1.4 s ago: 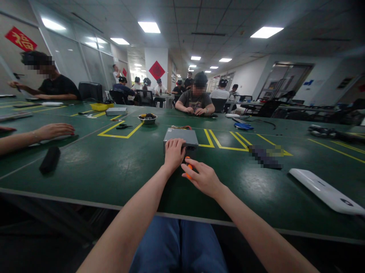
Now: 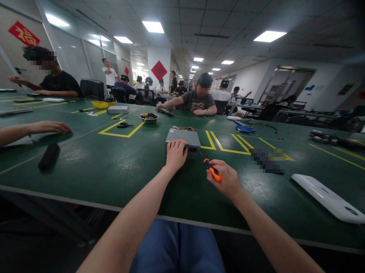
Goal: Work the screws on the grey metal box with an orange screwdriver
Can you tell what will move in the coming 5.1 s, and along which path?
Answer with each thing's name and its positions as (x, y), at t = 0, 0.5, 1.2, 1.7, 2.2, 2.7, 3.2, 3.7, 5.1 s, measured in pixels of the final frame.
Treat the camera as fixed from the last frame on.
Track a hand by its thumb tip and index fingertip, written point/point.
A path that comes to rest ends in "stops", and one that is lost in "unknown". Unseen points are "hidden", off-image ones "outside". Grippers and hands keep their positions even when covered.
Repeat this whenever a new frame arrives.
orange and black screwdriver: (209, 165) (209, 165) (209, 167) (203, 168) stops
right hand: (204, 171)/(206, 169) (203, 171)/(205, 169) (203, 173)/(204, 170) (196, 182)/(195, 172) (195, 184)/(193, 174) (193, 183)/(191, 174) (191, 185)/(192, 177) (193, 183)/(193, 176) (195, 179)/(194, 172)

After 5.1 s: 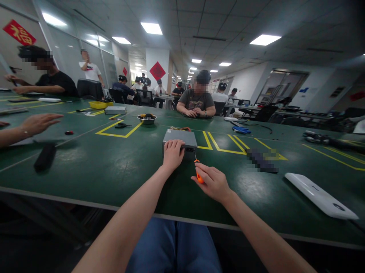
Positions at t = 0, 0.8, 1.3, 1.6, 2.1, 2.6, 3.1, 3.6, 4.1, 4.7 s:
orange and black screwdriver: (198, 167) (198, 167) (191, 166) (190, 167) (188, 167) (185, 169) stops
right hand: (191, 177)/(189, 171) (190, 174)/(190, 169) (184, 175)/(182, 170) (184, 176)/(181, 171) (180, 182)/(181, 173) (178, 186)/(178, 176) (177, 187)/(175, 178) (179, 185)/(175, 177) (177, 186)/(173, 177) (179, 188)/(175, 179)

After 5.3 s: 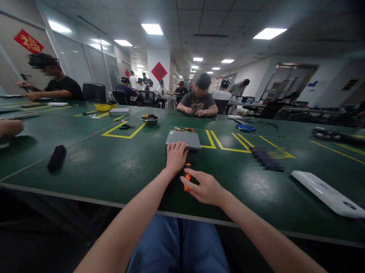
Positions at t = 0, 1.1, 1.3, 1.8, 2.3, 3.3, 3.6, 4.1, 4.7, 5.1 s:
orange and black screwdriver: (188, 171) (192, 170) (193, 168) (195, 168) (194, 167) (193, 169) (192, 170) (205, 166) stops
right hand: (184, 187)/(177, 180) (189, 176)/(182, 173) (190, 175)/(186, 174) (190, 172)/(187, 169) (189, 177)/(186, 171) (186, 185)/(186, 176) (185, 185)/(182, 175) (200, 175)/(198, 167) (199, 175)/(197, 167) (196, 178)/(196, 170)

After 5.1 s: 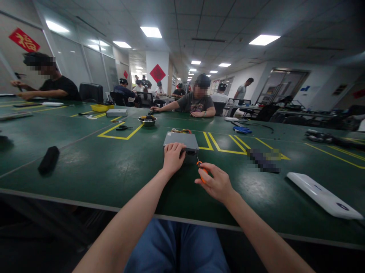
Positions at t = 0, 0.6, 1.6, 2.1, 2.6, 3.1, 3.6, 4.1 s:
right hand: (192, 180)/(193, 172) (195, 180)/(192, 173) (198, 180)/(193, 174) (200, 185)/(194, 175) (197, 186)/(192, 180) (198, 186)/(196, 176) (196, 188)/(199, 177) (197, 186)/(195, 177)

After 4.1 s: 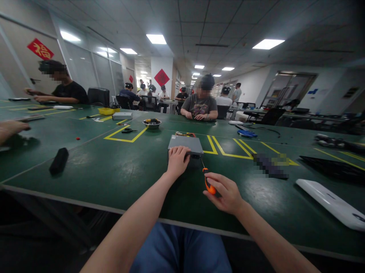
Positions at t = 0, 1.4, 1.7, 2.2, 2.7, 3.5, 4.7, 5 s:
orange and black screwdriver: (206, 175) (204, 177) (205, 177) (203, 176) (198, 176) (195, 176) (194, 176) (192, 177)
right hand: (202, 191)/(201, 182) (198, 195)/(194, 183) (197, 194)/(198, 183) (200, 195)/(197, 182) (195, 194)/(192, 181) (194, 194)/(188, 183) (187, 194)/(187, 186) (187, 195)/(182, 184)

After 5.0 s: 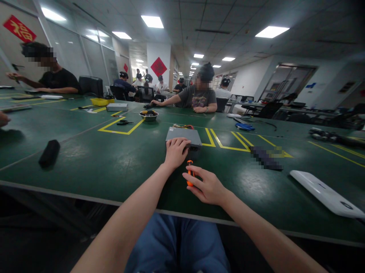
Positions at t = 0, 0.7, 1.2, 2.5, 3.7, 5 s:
orange and black screwdriver: (190, 168) (192, 168) (193, 169) (195, 168) (192, 168) (197, 166)
right hand: (184, 187)/(180, 176) (185, 185)/(185, 177) (187, 185)/(184, 176) (187, 185)/(187, 173) (185, 187)/(181, 175) (190, 181)/(192, 173)

